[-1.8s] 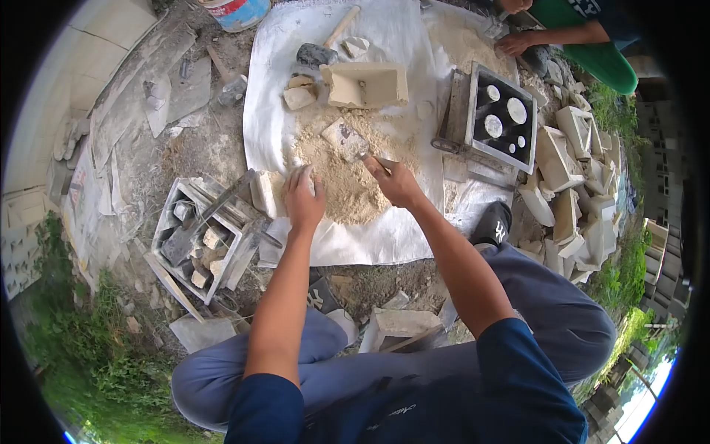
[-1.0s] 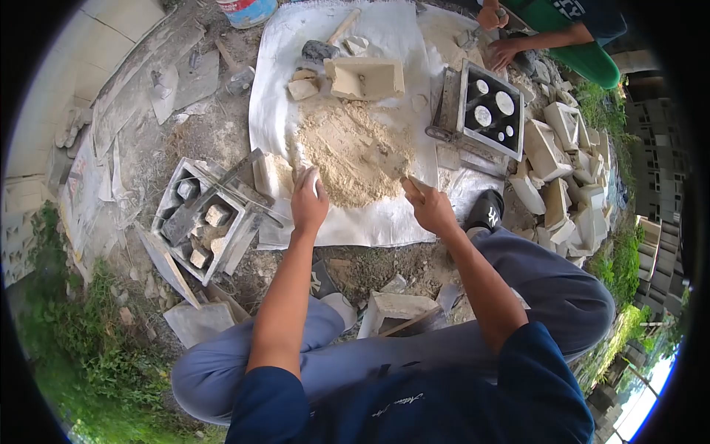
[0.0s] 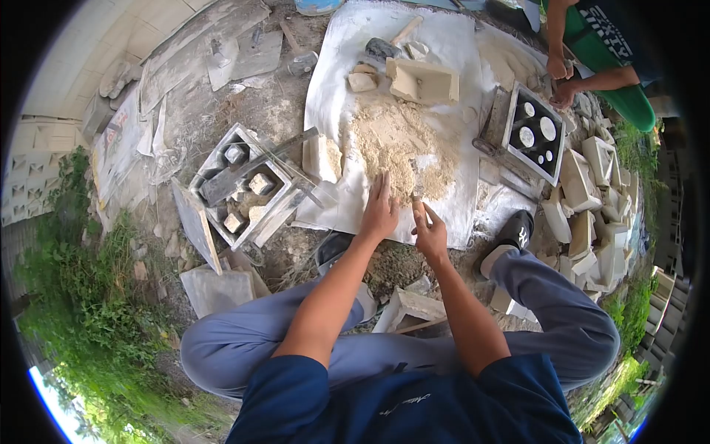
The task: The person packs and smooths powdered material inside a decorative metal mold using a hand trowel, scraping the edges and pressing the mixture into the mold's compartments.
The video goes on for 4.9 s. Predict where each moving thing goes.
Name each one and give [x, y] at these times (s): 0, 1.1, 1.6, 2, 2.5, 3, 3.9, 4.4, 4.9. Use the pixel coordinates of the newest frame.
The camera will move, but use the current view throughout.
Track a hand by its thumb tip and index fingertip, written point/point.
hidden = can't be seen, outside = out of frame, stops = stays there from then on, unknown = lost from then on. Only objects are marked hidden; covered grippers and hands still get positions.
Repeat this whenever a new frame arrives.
long flat-headed metal tamper: [253, 165] [253, 165] [253, 165] [250, 166] [235, 170] [171, 205] [173, 189] [225, 127] [214, 154]
square wooden board: [195, 224] [195, 224] [187, 226] [196, 224] [180, 226] [177, 251] [192, 265] stops
left hand: [396, 197]/[384, 171] [150, 260]/[137, 243] [190, 235]/[179, 232] [216, 215]/[189, 200] [177, 237]/[170, 222] [153, 282]/[143, 277] [215, 224]/[233, 218] [230, 225]/[245, 222] [226, 227]/[245, 226]
right hand: [414, 213]/[422, 206] [169, 205]/[184, 184] [231, 156]/[242, 146] [302, 146]/[301, 128] [268, 140]/[289, 135] [156, 192]/[178, 179] [186, 67]/[207, 94] [313, 49]/[297, 62] [277, 95]/[280, 107]

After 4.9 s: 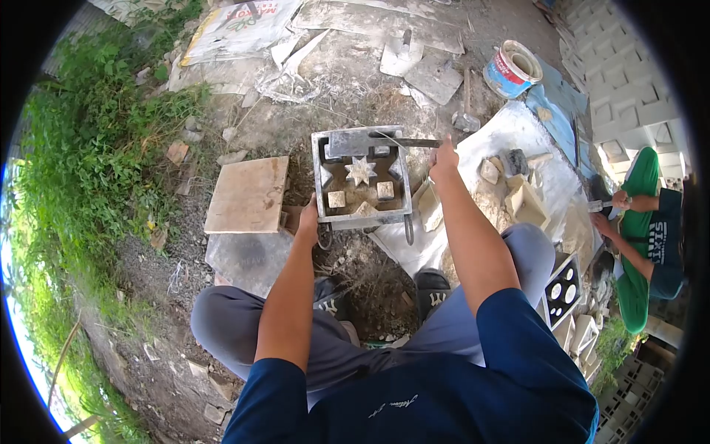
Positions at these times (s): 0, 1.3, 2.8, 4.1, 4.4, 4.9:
long flat-headed metal tamper: [383, 140] [384, 155] [384, 155] [357, 237] [340, 234] [338, 231]
square metal mold with star pattern: [361, 174] [362, 177] [356, 199] stops
left hand: [312, 192]/[323, 202] [313, 188]/[327, 200] [308, 201]/[307, 213] [314, 210]/[320, 222] stops
right hand: [447, 137]/[439, 146] [410, 167]/[408, 189] [408, 185]/[400, 194] [394, 195]/[399, 230] [357, 205]/[371, 231] [335, 216]/[356, 235]

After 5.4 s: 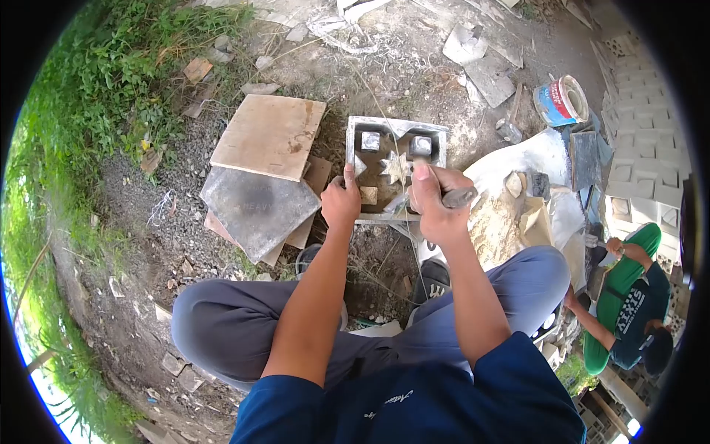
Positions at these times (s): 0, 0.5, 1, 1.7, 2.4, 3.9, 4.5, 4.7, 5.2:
long flat-headed metal tamper: [408, 200] [404, 197] [397, 198] [397, 198] [402, 194] [397, 235] [382, 220] [396, 232] [416, 224]
left hand: [349, 165]/[345, 182] [346, 162]/[343, 180] [346, 161]/[345, 179] [348, 165]/[347, 182] [349, 165]/[346, 181] [346, 167]/[349, 172] [347, 166]/[350, 172] [346, 169]/[349, 175] [369, 146]/[367, 168]
right hand: [405, 171]/[414, 203] [409, 163]/[414, 200] [395, 165]/[410, 198] [383, 171]/[405, 196] [489, 206]/[439, 213] [421, 251]/[392, 235] [358, 200]/[375, 221] [366, 217]/[378, 230] [412, 204]/[406, 224]

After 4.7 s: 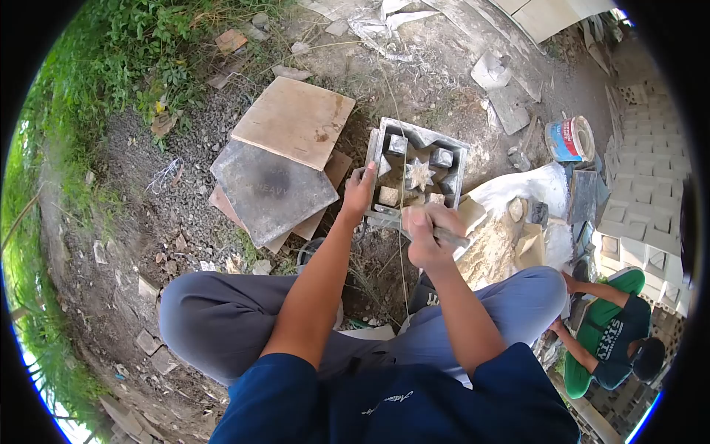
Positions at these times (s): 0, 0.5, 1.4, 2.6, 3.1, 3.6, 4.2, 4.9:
long flat-headed metal tamper: [435, 230] [444, 226] [449, 223] [451, 213] [441, 200] [446, 216] [447, 222] [464, 203]
long thin plant stem: [404, 164] [419, 160] [210, 150] [261, 88] stops
left hand: [372, 167]/[369, 174] [403, 148]/[395, 169] [207, 162]/[186, 160] [378, 161]/[374, 165] [357, 161]/[349, 163] [275, 199]/[268, 195] [363, 189]/[355, 187] [380, 161]/[375, 171]
right hand: [408, 211]/[413, 227] [445, 207]/[434, 226] [437, 202]/[431, 225] [446, 201]/[454, 226] [433, 172]/[437, 200] [438, 188]/[436, 215] [435, 197]/[437, 220] [465, 188]/[470, 211]

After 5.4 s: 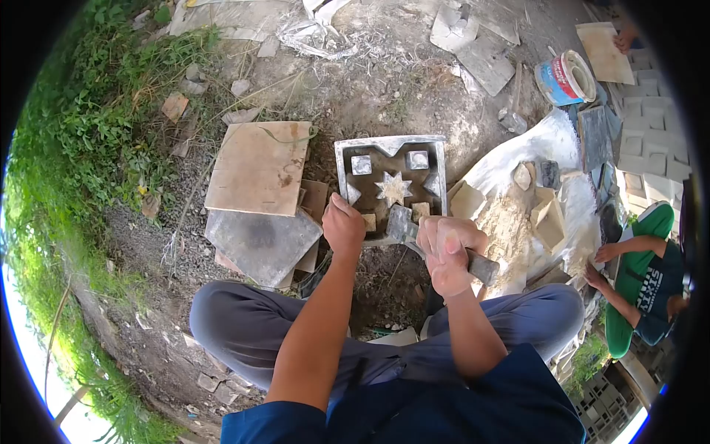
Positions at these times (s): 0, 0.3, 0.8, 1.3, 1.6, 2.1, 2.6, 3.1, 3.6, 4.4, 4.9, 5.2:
long flat-headed metal tamper: [427, 241] [424, 252] [400, 230] [389, 224] [397, 238] [400, 238] [410, 247] [410, 247] [426, 239] [430, 231] [425, 269] [440, 266]
square metal mold with star pattern: [392, 189] [392, 191] [390, 192] [388, 197] [388, 200] [392, 206] [395, 204] [395, 204] [400, 209] [400, 209] [396, 210] [394, 205]
left hand: [337, 191]/[344, 201] [337, 194]/[344, 202] [337, 195]/[345, 203] [338, 195]/[344, 198] [336, 195]/[342, 192] [336, 197]/[343, 199] [338, 195]/[344, 199] [338, 196]/[344, 199] [294, 210]/[285, 211] [310, 210]/[305, 198] [349, 207]/[333, 200] [351, 190]/[343, 190]
right hand: [443, 235]/[445, 254] [455, 265]/[454, 268] [404, 201]/[408, 228] [380, 199]/[386, 219] [398, 204]/[401, 233] [375, 214]/[385, 238] [388, 222]/[391, 241] [398, 221]/[396, 240] [445, 195]/[442, 227] [445, 185]/[438, 218] [433, 235]/[434, 266] [460, 225]/[455, 262]

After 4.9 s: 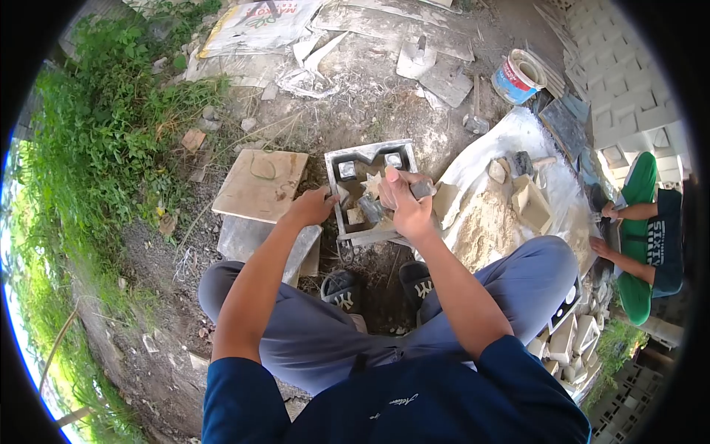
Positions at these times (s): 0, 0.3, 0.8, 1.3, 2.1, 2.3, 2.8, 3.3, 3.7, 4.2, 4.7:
long flat-headed metal tamper: [390, 201] [399, 192] [390, 190] [385, 197] [373, 205] [373, 205] [374, 199] [378, 200] [382, 196] [389, 192] [381, 200]
left hand: [339, 200]/[326, 199] [339, 187]/[334, 192] [339, 191]/[335, 193] [330, 193]/[336, 203] [330, 197]/[336, 204] [330, 196]/[336, 204] [326, 197]/[334, 207] [309, 206]/[321, 207] [313, 203]/[323, 208] [317, 199]/[328, 208] [318, 200]/[331, 211]
right hand: [388, 168]/[399, 201] [403, 154]/[411, 190] [393, 155]/[394, 189] [427, 168]/[401, 196] [388, 175]/[386, 206] [387, 173]/[388, 202] [399, 158]/[394, 194] [437, 151]/[418, 188] [462, 152]/[435, 188] [438, 149]/[430, 185] [377, 168]/[390, 199]

